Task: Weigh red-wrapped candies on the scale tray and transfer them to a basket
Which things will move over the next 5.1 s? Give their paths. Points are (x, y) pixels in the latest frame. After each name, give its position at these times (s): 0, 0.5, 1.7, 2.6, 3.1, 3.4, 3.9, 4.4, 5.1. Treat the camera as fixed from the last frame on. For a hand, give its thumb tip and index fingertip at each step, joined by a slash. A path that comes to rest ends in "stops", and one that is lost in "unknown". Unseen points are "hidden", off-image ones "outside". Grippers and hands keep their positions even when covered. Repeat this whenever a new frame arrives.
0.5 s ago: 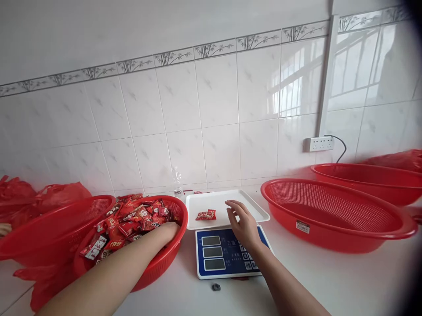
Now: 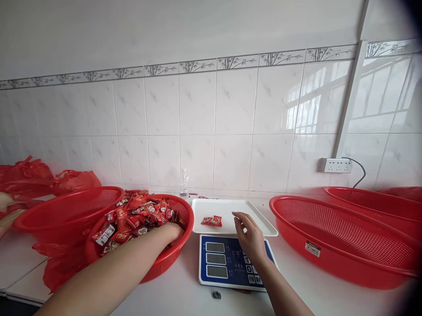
bunch of dark red and white candy packets: hidden hidden hidden (184, 200) (205, 204) (205, 209) (203, 210) (210, 213) (210, 213)
small red and yellow candy packet: hidden hidden hidden (177, 204) (201, 201) (201, 202) hidden hidden (201, 222)

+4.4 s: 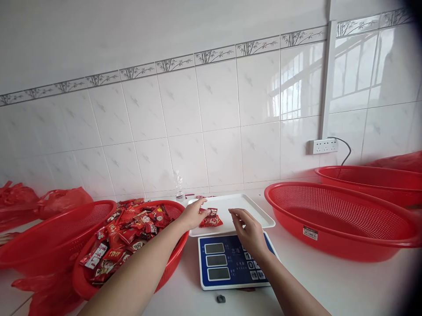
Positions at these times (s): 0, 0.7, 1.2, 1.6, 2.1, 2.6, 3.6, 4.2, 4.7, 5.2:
left hand: (208, 211)/(208, 200) (169, 230)/(171, 226) (179, 231)/(182, 228) (179, 238)/(182, 238) (176, 250)/(181, 242) (174, 266)/(185, 249) (179, 250)/(181, 245) (173, 230)/(173, 232) unknown

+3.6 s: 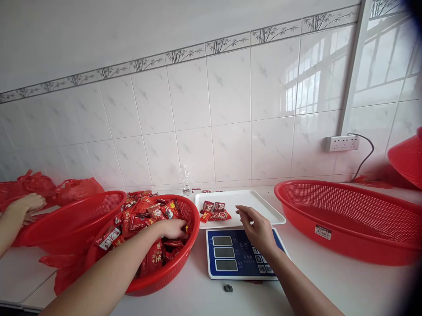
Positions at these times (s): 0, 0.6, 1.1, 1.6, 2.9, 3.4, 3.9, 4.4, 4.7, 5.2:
red candy packet: (220, 215) (220, 215) (220, 215) (220, 215) (220, 215) (218, 205) (216, 196) (282, 176) hidden hidden
bunch of dark red and white candy packets: (214, 206) (214, 206) (214, 206) (214, 206) (214, 206) (212, 210) (215, 199) (280, 178) (296, 189) (328, 211)
small red and yellow candy packet: (205, 217) (205, 217) (205, 217) (205, 217) (205, 217) (205, 209) (217, 212) (230, 216) stops
left hand: (188, 240)/(189, 236) (182, 222)/(182, 223) unknown
right hand: (241, 213)/(236, 209) (241, 213)/(236, 209) (241, 213)/(235, 210) (239, 214)/(234, 210) (221, 204)/(223, 194) (203, 214)/(204, 205) (213, 198)/(216, 204) (273, 177)/(276, 183) (307, 190)/(315, 188) (227, 219)/(223, 213)

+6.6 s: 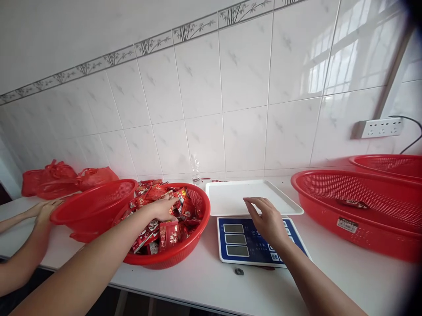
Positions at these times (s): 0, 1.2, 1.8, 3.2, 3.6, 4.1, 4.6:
pair of red and gold candy packets: hidden (231, 203) (231, 203) (239, 200) (239, 200) (239, 199) (243, 198)
plain red candy packet: hidden hidden (203, 183) (227, 193) stops
dark red candy packets with white lettering: hidden hidden hidden hidden hidden (185, 192) (229, 196)
left hand: (176, 222)/(178, 200) (215, 197)/(216, 188) (198, 188)/(203, 185) (190, 226)/(192, 224) (177, 211)/(180, 208) (183, 193)/(187, 191) (235, 208)/(230, 191)

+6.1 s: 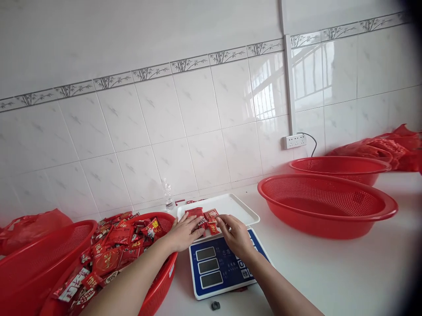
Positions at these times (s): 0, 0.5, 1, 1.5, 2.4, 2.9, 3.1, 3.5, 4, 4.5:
pair of red and gold candy packets: (212, 219) (211, 218) (211, 218) (204, 215) (193, 209) (194, 203) (194, 201) (231, 194) (283, 184) (288, 192)
plain red candy packet: (194, 213) (194, 213) (194, 213) (191, 212) (187, 209) (189, 203) (190, 202) hidden hidden hidden
dark red candy packets with white lettering: (200, 226) (199, 229) (194, 229) (192, 227) (197, 210) (198, 202) (199, 199) (238, 192) (288, 183) hidden
left hand: (205, 228)/(202, 216) (195, 223)/(194, 230) (185, 225)/(192, 223) (182, 221)/(190, 214) (182, 223)/(188, 214) (183, 224)/(188, 214) (184, 225)/(188, 215) stops
right hand: (219, 218)/(213, 220) (218, 217)/(214, 220) (206, 222)/(205, 209) (186, 237)/(187, 217) (195, 215)/(195, 209) (195, 204)/(195, 200) (197, 202)/(197, 197) unknown

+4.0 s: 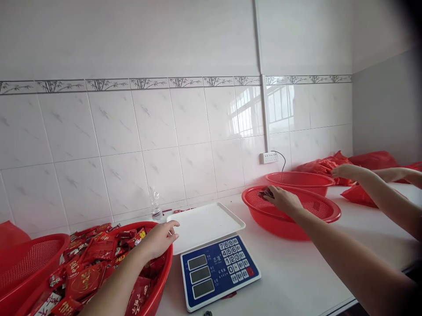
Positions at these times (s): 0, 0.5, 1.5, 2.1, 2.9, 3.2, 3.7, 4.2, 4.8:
pair of red and gold candy packets: (265, 194) (269, 201) (279, 217) stops
left hand: (178, 234)/(180, 226) (177, 235)/(180, 226) (161, 231)/(165, 232) (152, 265)/(153, 261) (143, 293)/(133, 293) (148, 274)/(149, 270) (148, 280)/(159, 260) (153, 263)/(155, 255) (152, 277)/(156, 268)
right hand: (262, 195)/(266, 193) (258, 199)/(260, 195) (207, 228)/(203, 219) (207, 225)/(203, 221) (206, 229)/(204, 217) (205, 231)/(202, 220) (204, 231)/(201, 223) stops

